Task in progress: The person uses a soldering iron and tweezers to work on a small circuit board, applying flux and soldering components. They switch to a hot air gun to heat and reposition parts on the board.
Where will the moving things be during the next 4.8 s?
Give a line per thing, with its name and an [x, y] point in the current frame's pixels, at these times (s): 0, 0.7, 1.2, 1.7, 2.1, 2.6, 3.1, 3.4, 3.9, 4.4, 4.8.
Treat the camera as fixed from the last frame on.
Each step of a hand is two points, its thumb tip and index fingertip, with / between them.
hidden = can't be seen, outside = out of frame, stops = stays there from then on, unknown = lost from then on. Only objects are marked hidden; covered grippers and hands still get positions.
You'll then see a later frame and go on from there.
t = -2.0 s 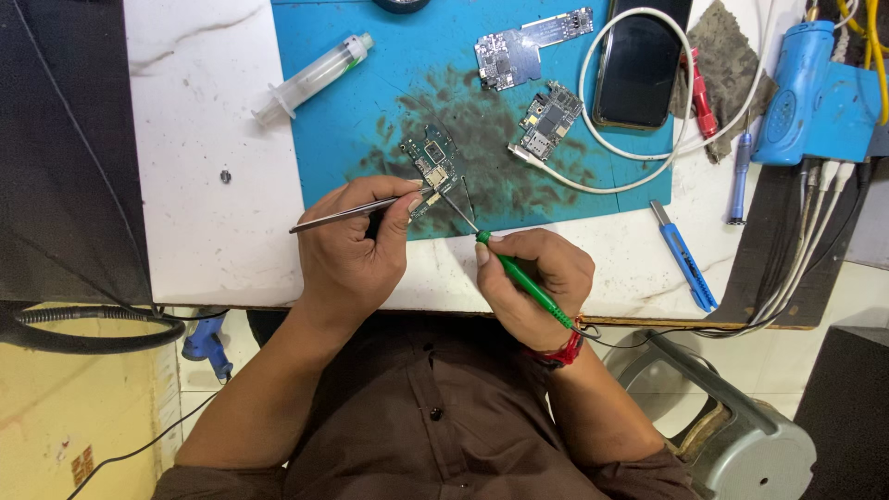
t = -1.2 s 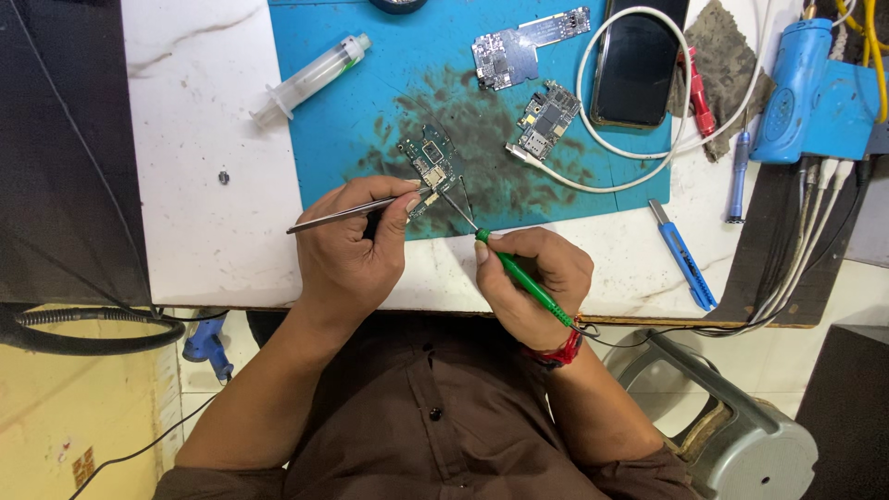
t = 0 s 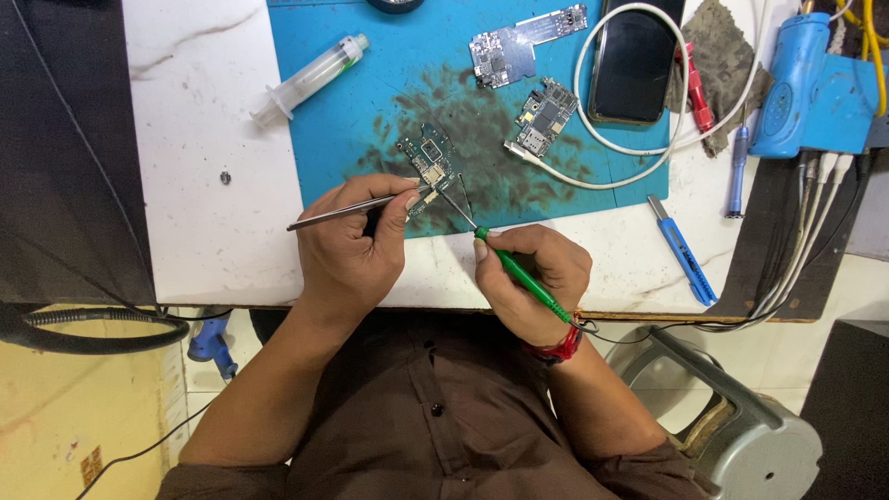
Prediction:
green soldering iron: [515, 271] [517, 270] [516, 271] [515, 271] [511, 274] [499, 277] stops

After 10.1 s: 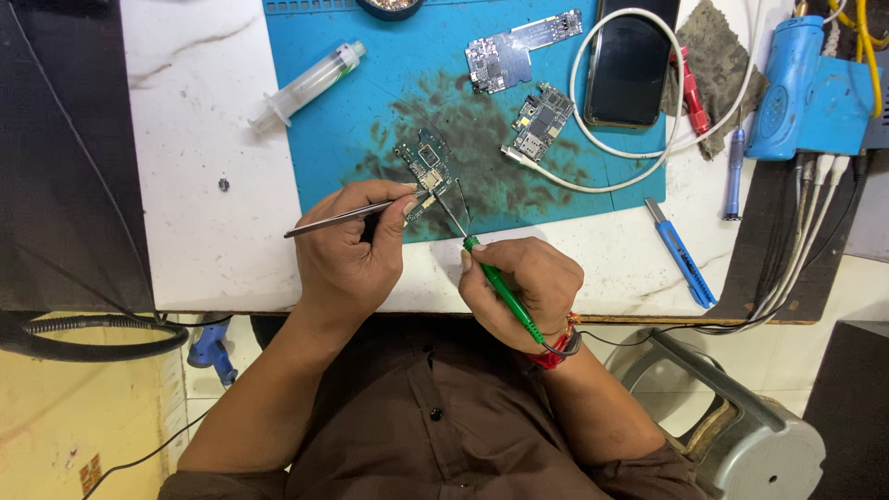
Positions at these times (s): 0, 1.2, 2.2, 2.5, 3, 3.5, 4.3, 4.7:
green soldering iron: [496, 281] [498, 279] [499, 279] [499, 278] [501, 277] [502, 277] [519, 277] [663, 170]
metal tweezers: [353, 214] [351, 214] [352, 214] [353, 215] [352, 214] [352, 213] [349, 212] [354, 232]
left hand: [412, 197]/[403, 191] [411, 197]/[404, 192] [412, 197]/[405, 189] [413, 199]/[406, 191] [412, 196]/[405, 188] [412, 197]/[405, 189] [407, 197]/[400, 189] [409, 220]/[397, 208]
right hand: [468, 256]/[482, 252] [470, 255]/[483, 250] [470, 251]/[485, 251] [471, 252]/[484, 251] [473, 249]/[487, 248] [473, 249]/[488, 248] [488, 244]/[497, 232] [609, 131]/[700, 94]

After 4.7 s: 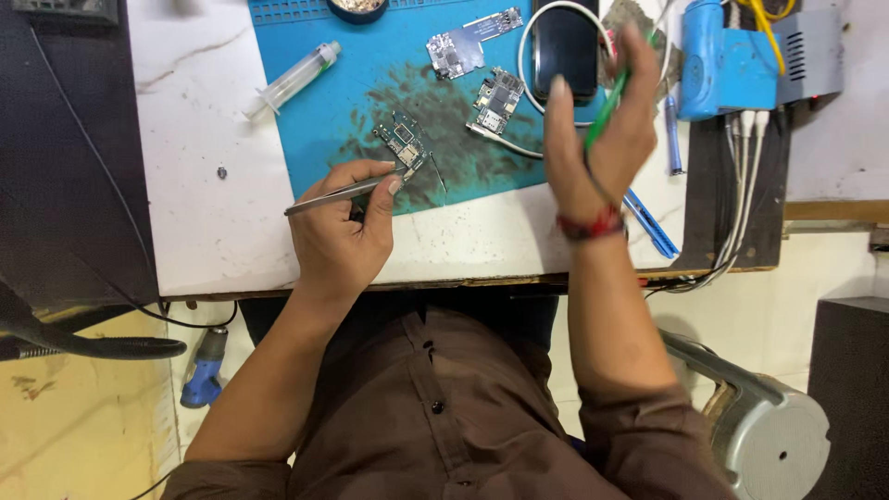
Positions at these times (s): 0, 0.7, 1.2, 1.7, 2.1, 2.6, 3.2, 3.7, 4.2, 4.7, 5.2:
green soldering iron: [606, 114] [580, 28] [469, 197] [476, 193] [484, 230] [484, 230] [481, 228] stops
metal tweezers: [347, 192] [340, 234] [312, 176] [325, 178] [335, 177] stops
green L-shaped circuit board: [408, 154] [405, 161] [403, 145] [397, 138] [398, 126] stops
left hand: [394, 178]/[383, 169] [394, 218]/[387, 201] [372, 159]/[363, 146] [378, 159]/[374, 149] [386, 159]/[377, 151] [390, 163]/[381, 155] stops
right hand: [557, 89]/[621, 43] [535, 38]/outside [434, 212]/[444, 168] [461, 195]/[470, 159] [456, 210]/[468, 204] [455, 213]/[466, 207] [452, 211]/[463, 207] [452, 211]/[462, 204] stops

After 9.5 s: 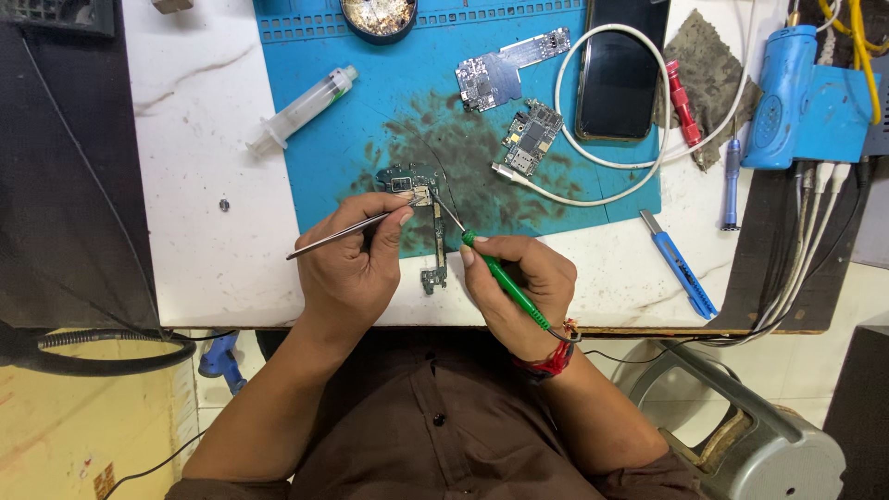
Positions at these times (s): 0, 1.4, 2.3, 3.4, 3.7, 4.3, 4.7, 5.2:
right hand: [469, 249]/[478, 242] [473, 260]/[484, 257] stops

